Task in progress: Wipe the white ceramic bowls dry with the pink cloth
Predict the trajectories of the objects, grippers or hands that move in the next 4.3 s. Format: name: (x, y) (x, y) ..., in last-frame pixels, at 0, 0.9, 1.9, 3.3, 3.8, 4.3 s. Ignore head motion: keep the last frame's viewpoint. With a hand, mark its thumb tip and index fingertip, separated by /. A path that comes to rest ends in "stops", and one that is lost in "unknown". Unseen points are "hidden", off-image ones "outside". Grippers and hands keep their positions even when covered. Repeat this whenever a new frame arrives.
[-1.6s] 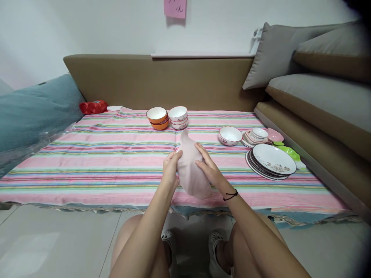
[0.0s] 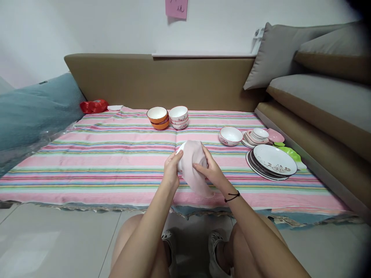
white ceramic bowl with red rim and flowers: (189, 158) (190, 157) (192, 156) (188, 152) (190, 151) (202, 157)
left hand: (184, 150)/(180, 159) (187, 151)/(185, 153) (188, 153)/(186, 156) (174, 147)/(181, 143) (177, 147)/(186, 146) (210, 166)/(204, 179)
right hand: (194, 163)/(201, 142) (201, 154)/(201, 141) (195, 164)/(206, 139) (205, 153)/(205, 142) (198, 158)/(205, 142) unknown

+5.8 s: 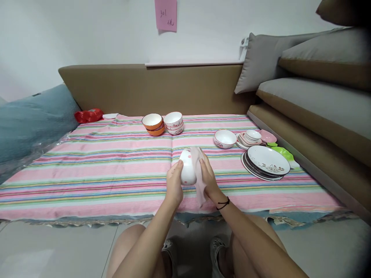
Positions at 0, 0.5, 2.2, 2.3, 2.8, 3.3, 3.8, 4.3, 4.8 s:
pink cloth: (199, 175) (192, 174) (197, 168) (194, 169) (202, 182) (205, 177) (207, 172) (205, 174) (202, 164)
left hand: (183, 160)/(188, 163) (184, 159)/(187, 166) (189, 166)/(183, 180) (186, 166)/(181, 183) (202, 179)/(190, 190) (187, 160)/(180, 149) (189, 162)/(182, 154) (186, 160)/(182, 153) (184, 159)/(180, 153)
right hand: (201, 163)/(195, 154) (200, 158)/(193, 157) (190, 163)/(188, 152) (190, 164)/(189, 151) (199, 157)/(190, 166) unknown

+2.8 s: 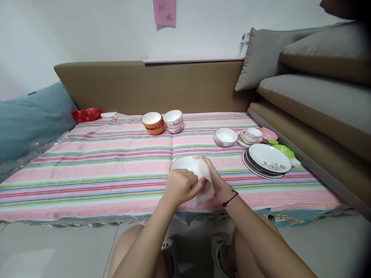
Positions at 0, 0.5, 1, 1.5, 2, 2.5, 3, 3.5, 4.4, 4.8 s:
white ceramic bowl with red rim and flowers: (185, 168) (191, 163) (194, 159) (193, 161) (189, 160) (185, 157) (186, 158) (185, 165) (193, 181) (188, 169)
pink cloth: (203, 181) (206, 176) (208, 171) (206, 173) (203, 163) (196, 158) (202, 156) (198, 165) (198, 183) (195, 176)
left hand: (203, 178)/(192, 189) (188, 159)/(181, 148) (190, 161)/(183, 153) (187, 159)/(182, 152) (185, 158)/(180, 152) (180, 156)/(176, 151) (180, 154)/(176, 150) (179, 158)/(178, 157) (190, 170)/(194, 164) (180, 162)/(183, 157)

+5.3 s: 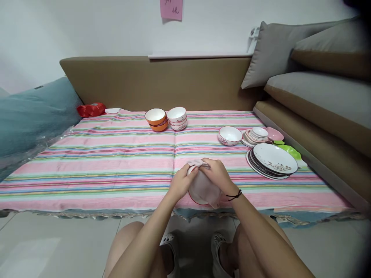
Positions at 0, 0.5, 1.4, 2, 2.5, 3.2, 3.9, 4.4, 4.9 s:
white ceramic bowl with red rim and flowers: (201, 184) (194, 171) (196, 178) (197, 179) (193, 173) (198, 193) (199, 162) (196, 157) (202, 189)
pink cloth: (204, 184) (201, 176) (201, 181) (202, 182) (201, 175) (200, 183) (208, 169) (203, 173) (207, 180)
left hand: (198, 168)/(198, 167) (186, 158)/(181, 152) (190, 163)/(192, 160) (193, 164)/(196, 163) (183, 160)/(175, 156) (192, 174)/(192, 162) (191, 158)/(183, 148) (195, 160)/(190, 148) (198, 172)/(199, 176)
right hand: (199, 165)/(202, 171) (202, 164)/(203, 160) (202, 159)/(196, 158) (198, 164)/(192, 154) (198, 166)/(197, 167) (201, 171)/(199, 175) (203, 160)/(204, 162) (202, 159)/(204, 163) (197, 168)/(206, 169)

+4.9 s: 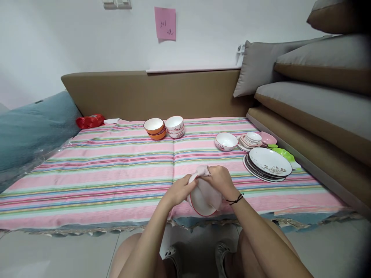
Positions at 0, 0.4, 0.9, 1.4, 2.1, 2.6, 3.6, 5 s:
white ceramic bowl with red rim and flowers: (203, 195) (193, 169) (197, 169) (207, 190) (190, 168) (193, 171) (193, 172) (186, 169)
pink cloth: (208, 186) (204, 180) (208, 178) (212, 183) (208, 174) (201, 174) (201, 186) (195, 178)
left hand: (198, 179)/(200, 183) (181, 163)/(186, 166) (188, 164)/(190, 163) (200, 173)/(202, 180) (178, 161)/(184, 165) (187, 165)/(188, 168) (184, 164)/(185, 171) (177, 161)/(180, 169)
right hand: (197, 175)/(206, 175) (199, 169)/(200, 172) (203, 167)/(208, 170) (200, 172)/(209, 171) (213, 155)/(209, 160) (193, 176)/(186, 172) (187, 181)/(189, 190) (189, 189)/(189, 190)

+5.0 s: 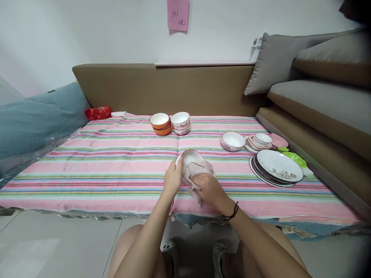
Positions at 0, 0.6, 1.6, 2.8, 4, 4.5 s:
white ceramic bowl with red rim and flowers: (190, 166) (196, 170) (199, 169) (197, 171) (201, 172) (199, 176)
pink cloth: (198, 175) (205, 180) (206, 183) (201, 175) (204, 180) (205, 182)
left hand: (181, 157)/(184, 165) (192, 162)/(191, 171) (199, 181)/(199, 184) (196, 174)/(191, 164) (194, 179)/(193, 164) (190, 184)/(194, 169)
right hand: (191, 186)/(191, 187) (202, 185)/(198, 187) (197, 182)/(196, 175) (201, 180)/(196, 180) (216, 170)/(212, 168) (219, 160)/(216, 161)

